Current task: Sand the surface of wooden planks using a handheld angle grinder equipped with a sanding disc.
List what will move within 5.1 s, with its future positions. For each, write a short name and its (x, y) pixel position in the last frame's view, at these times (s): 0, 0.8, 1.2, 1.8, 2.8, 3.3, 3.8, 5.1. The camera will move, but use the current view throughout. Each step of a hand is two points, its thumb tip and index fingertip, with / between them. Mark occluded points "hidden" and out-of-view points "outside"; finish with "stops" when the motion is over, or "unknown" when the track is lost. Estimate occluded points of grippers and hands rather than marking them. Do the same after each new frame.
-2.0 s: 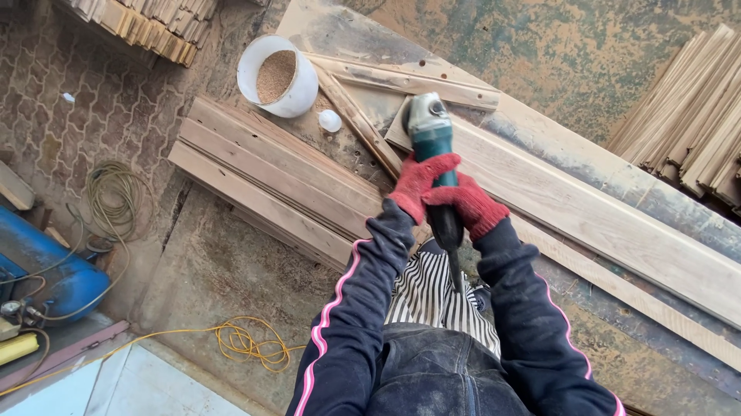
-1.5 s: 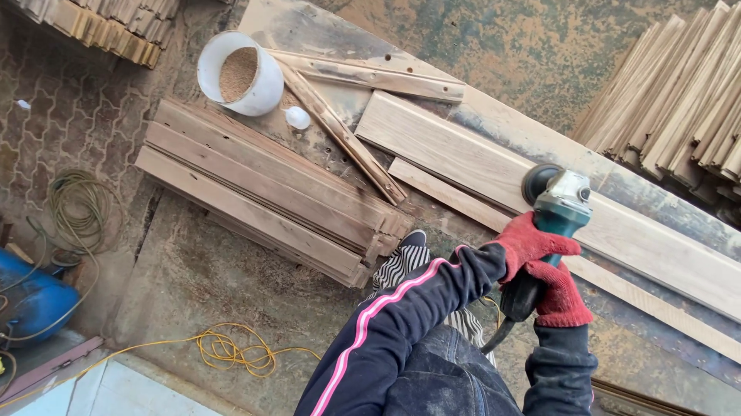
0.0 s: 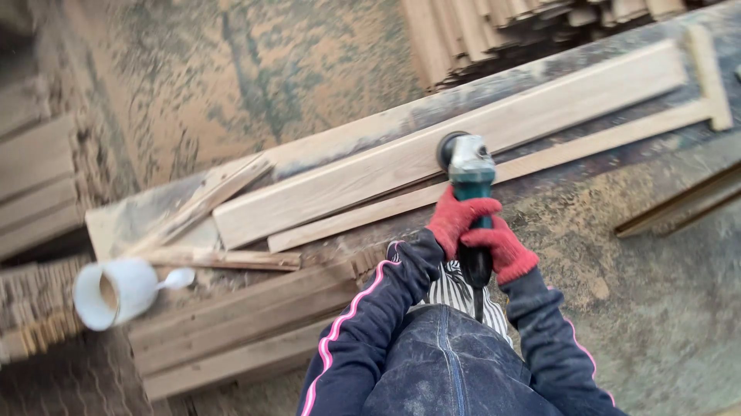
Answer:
teal angle grinder: (471, 196) outside outside outside outside outside outside (593, 211)
wide pale wooden plank: (446, 146) (402, 113) (431, 95) outside (412, 152) (438, 146) (440, 141) (435, 159)
left hand: (496, 206)/(478, 190) (444, 138)/(414, 86) (448, 118)/(436, 109) outside (421, 159)/(420, 158) (452, 171)/(419, 152) (450, 157)/(422, 119) (259, 241)/(256, 242)
right hand: (454, 242)/(458, 226) (649, 415)/(665, 383) outside/(666, 404) (693, 375)/(697, 342) (733, 333)/(723, 298) outside/(734, 298) outside/(731, 294) (582, 248)/(559, 209)

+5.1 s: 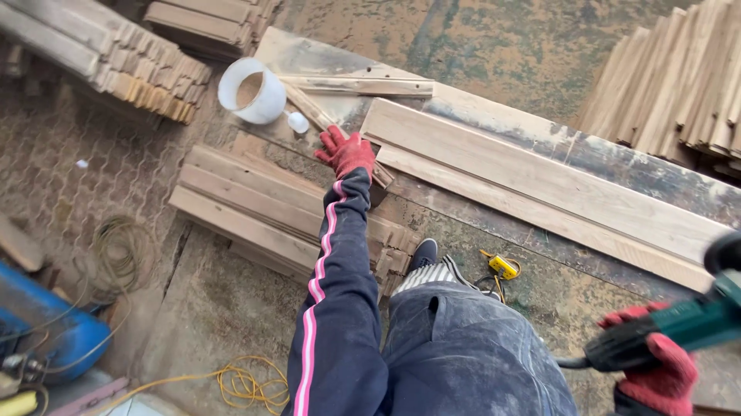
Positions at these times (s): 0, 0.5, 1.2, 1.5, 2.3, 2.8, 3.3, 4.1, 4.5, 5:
teal angle grinder: (692, 324) (564, 216) (494, 193) (494, 190) (437, 156) (398, 138) (408, 143) (411, 133) (428, 141) (406, 140)
left hand: (364, 142)/(359, 141) (366, 141)/(350, 129) (511, 194)/(502, 187) (516, 192)/(505, 190) (456, 163)/(448, 163) (423, 145)/(416, 144) (427, 146)/(420, 146) (435, 137)/(429, 138) (451, 149)/(444, 147) (426, 142)/(419, 144)
right hand: (655, 345)/(653, 303) (542, 256)/(536, 224) (478, 236)/(487, 213) (472, 224)/(483, 210) (423, 195)/(435, 186) (384, 174)/(396, 166) (401, 178)/(412, 171) (391, 168)/(404, 161) (409, 180)/(422, 173) (399, 178)/(409, 169)

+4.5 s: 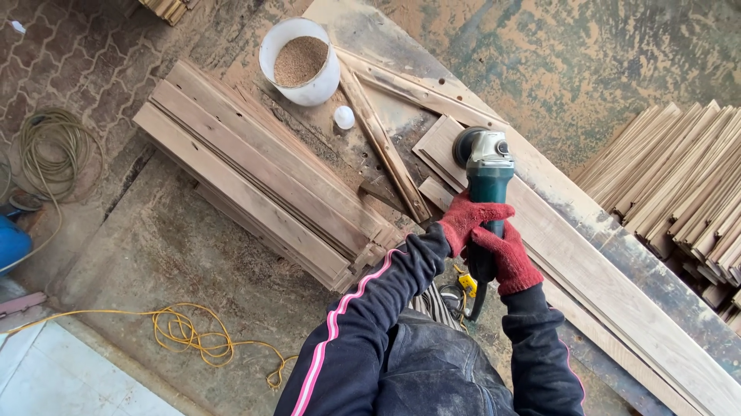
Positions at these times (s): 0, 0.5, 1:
teal angle grinder: (487, 193) (463, 181) (543, 261)
left hand: (506, 209)/(494, 197) (483, 192)/(469, 184) (558, 283)/(544, 265)
right hand: (461, 236)/(471, 226) (448, 227)/(457, 215) (512, 294)/(520, 286)

